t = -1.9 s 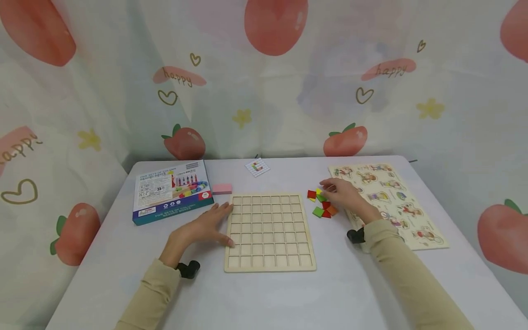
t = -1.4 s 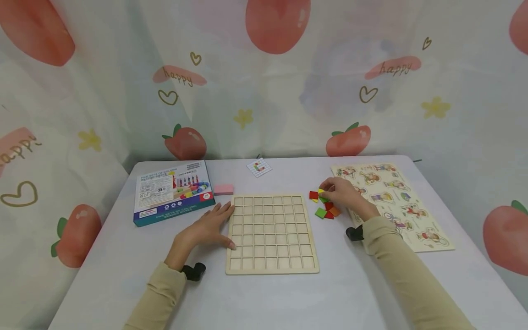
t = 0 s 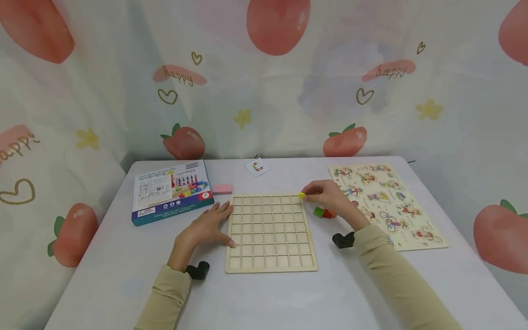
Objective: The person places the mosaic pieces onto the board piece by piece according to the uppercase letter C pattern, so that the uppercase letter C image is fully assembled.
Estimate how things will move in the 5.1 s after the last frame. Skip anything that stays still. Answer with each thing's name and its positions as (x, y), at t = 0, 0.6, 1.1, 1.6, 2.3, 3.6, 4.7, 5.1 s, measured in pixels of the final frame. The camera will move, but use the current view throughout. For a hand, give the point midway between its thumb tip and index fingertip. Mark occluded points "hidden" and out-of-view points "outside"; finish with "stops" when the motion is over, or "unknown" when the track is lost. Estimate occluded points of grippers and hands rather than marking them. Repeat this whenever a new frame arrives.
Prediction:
yellow quarter-circle tile: (302, 195) (283, 203) (276, 208) stops
red square tile: (312, 195) (312, 195) (312, 195) (312, 195) hidden (311, 195) (296, 196) (285, 196)
right hand: (311, 196) (293, 203) (286, 205) (285, 205) (291, 202) (317, 194) (306, 192) (295, 195)

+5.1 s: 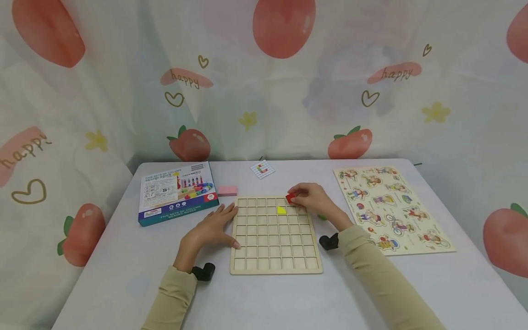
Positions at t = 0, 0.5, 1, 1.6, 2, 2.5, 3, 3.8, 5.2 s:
red square tile: (290, 198) (279, 202) (273, 208) stops
yellow quarter-circle tile: hidden hidden (318, 200) (318, 200) (318, 200) (318, 199) (318, 198) (316, 201) (275, 204)
right hand: (300, 197) (289, 202) (282, 208) (282, 209) (288, 206) (311, 201) (325, 198) (323, 201) (283, 202)

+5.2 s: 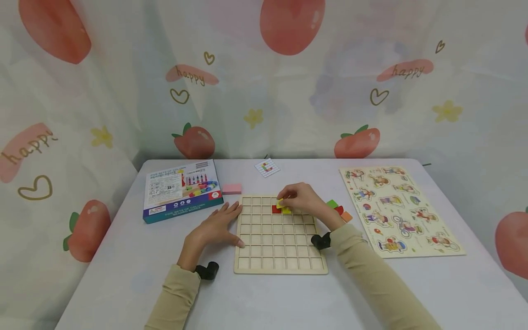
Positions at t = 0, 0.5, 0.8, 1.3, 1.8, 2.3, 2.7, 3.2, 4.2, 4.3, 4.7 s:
yellow quarter-circle tile: (280, 204) (268, 206) stops
right hand: (288, 201) (278, 203) (275, 205) (275, 207) (280, 201) (298, 199) (312, 196) (327, 195) (339, 202) stops

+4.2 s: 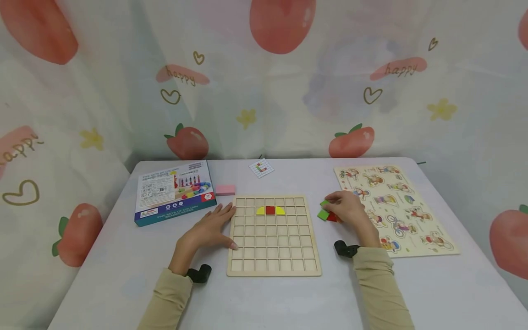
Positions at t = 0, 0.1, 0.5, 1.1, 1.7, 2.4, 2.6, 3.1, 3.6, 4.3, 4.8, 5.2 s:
green square tile: (324, 204) (325, 203) (324, 204) (311, 203) (295, 205) (279, 212) (276, 212) (262, 217) stops
right hand: (333, 202) (333, 202) (333, 200) (321, 197) (308, 203) (291, 210) (287, 211) (274, 215) (271, 218) (273, 218) (295, 212) (308, 210)

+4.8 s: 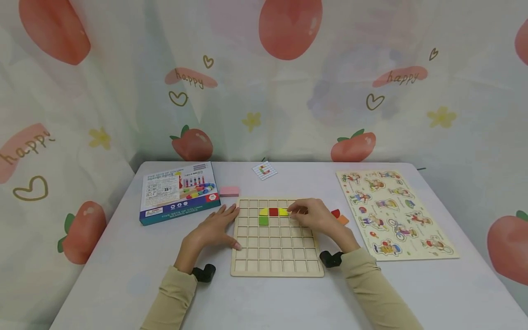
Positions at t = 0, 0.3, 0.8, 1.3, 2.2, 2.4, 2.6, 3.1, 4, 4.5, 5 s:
green square tile: (325, 217) (325, 217) (325, 217) (325, 217) (312, 216) (307, 218) (303, 218) (289, 220) (269, 226) (264, 229) (264, 230)
right hand: (299, 214) (311, 212) (328, 211) (333, 215) (320, 213) (316, 214) (313, 215) (301, 218) (281, 226) (276, 229) (276, 230)

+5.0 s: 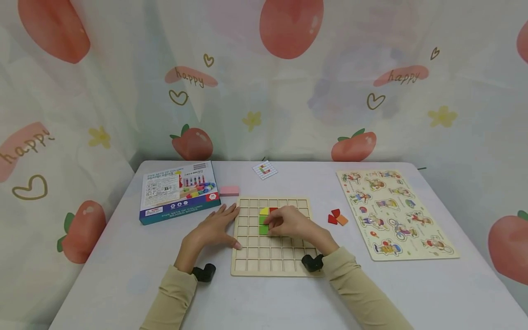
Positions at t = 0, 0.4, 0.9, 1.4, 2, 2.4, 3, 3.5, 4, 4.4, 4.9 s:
red quarter-circle tile: (332, 219) (332, 219) hidden hidden (331, 220) (331, 218) (322, 218) (313, 221) (301, 225) (289, 226) (279, 229)
right hand: (276, 230) (288, 225) (310, 218) (328, 215) (337, 215) (338, 219) (330, 219) (321, 223) (308, 227) (295, 226) (285, 229)

